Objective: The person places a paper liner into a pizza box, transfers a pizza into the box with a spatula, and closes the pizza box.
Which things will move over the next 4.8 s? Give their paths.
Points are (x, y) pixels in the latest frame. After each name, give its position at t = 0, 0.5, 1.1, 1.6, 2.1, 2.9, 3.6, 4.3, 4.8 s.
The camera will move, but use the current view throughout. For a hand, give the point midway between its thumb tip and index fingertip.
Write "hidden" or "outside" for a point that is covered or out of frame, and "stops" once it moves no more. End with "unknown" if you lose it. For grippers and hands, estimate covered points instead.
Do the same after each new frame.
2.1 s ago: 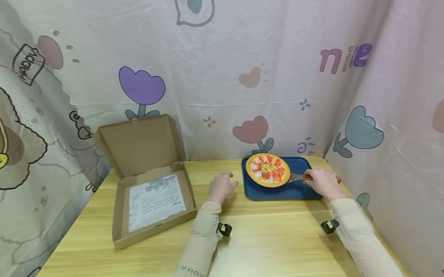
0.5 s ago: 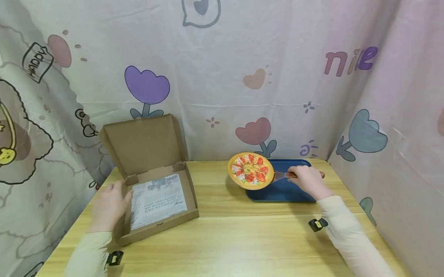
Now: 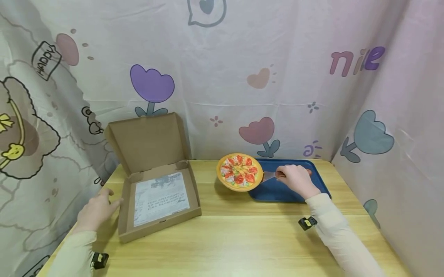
toy pizza: (239, 172) (224, 171) (207, 172) (195, 175) (182, 181) (165, 189) (159, 191) stops
metal spatula with wooden handle: (269, 175) (254, 173) (238, 171) (225, 173) (213, 176) (195, 181) (188, 183) stops
right hand: (274, 179) (258, 176) (240, 172) (228, 174) (215, 177) (198, 180) (189, 181) stops

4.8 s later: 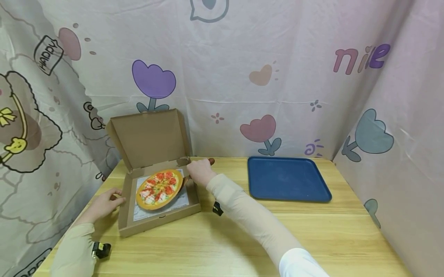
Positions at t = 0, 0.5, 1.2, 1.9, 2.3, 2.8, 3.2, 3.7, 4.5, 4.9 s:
metal spatula with wooden handle: (187, 178) (185, 177) (185, 178) (192, 177) (194, 177) (196, 177) (198, 176) (201, 176) (205, 175) (207, 175)
right hand: (188, 175) (185, 171) (188, 170) (194, 166) (197, 166) (199, 165) (201, 164) (205, 163) (207, 161) (209, 161)

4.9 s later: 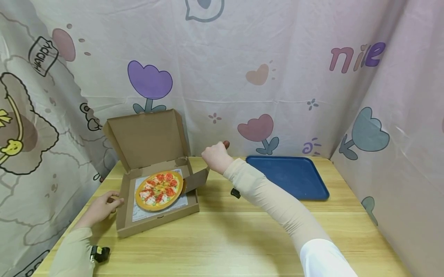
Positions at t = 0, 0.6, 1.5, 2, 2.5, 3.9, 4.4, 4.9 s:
metal spatula with wooden handle: (204, 175) (205, 174) (212, 172) (216, 173) (218, 176) (241, 179) (256, 178) (274, 178)
right hand: (206, 161) (207, 160) (218, 159) (223, 167) (227, 173) (250, 182) (265, 181) (283, 182)

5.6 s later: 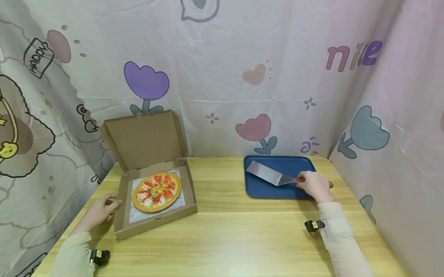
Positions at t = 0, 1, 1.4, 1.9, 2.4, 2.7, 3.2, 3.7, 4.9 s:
metal spatula with wooden handle: (284, 179) (297, 180) stops
left hand: (112, 201) (112, 201) (112, 201) (111, 201) (112, 201) (112, 200) (110, 201) (106, 192) unknown
right hand: (295, 183) (309, 185) (310, 186) (310, 186) (306, 178) (296, 170) (272, 164) (242, 156) (189, 169)

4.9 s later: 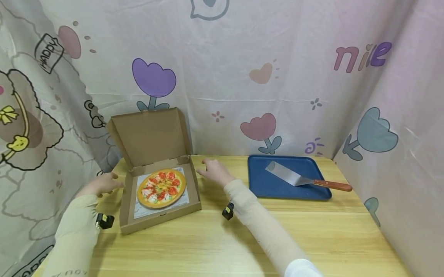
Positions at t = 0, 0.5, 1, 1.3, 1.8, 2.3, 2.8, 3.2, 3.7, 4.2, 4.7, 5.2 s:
cardboard pizza box: (155, 167) (156, 167) (156, 167) (157, 167) (163, 166) (170, 166) (180, 165) (189, 165) (198, 164) (207, 163) (216, 162) (220, 162)
right hand: (194, 167) (190, 176) (190, 177) (192, 178) (197, 180) (204, 181) (214, 182) (222, 183) (230, 183) (238, 183) (247, 183) (252, 184)

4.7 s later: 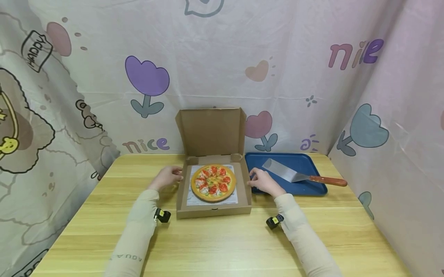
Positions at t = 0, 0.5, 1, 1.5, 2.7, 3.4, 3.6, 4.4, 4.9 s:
cardboard pizza box: (213, 161) (217, 160) (223, 160) (226, 159) (226, 159) (226, 159) (226, 159) (226, 153) (226, 149)
left hand: (177, 175) (182, 173) (187, 173) (188, 172) (187, 120) (189, 123) (189, 122) (188, 111) (187, 110)
right hand: (244, 181) (249, 182) (255, 182) (256, 181) (256, 121) (252, 124) (253, 123) (255, 116) (253, 116)

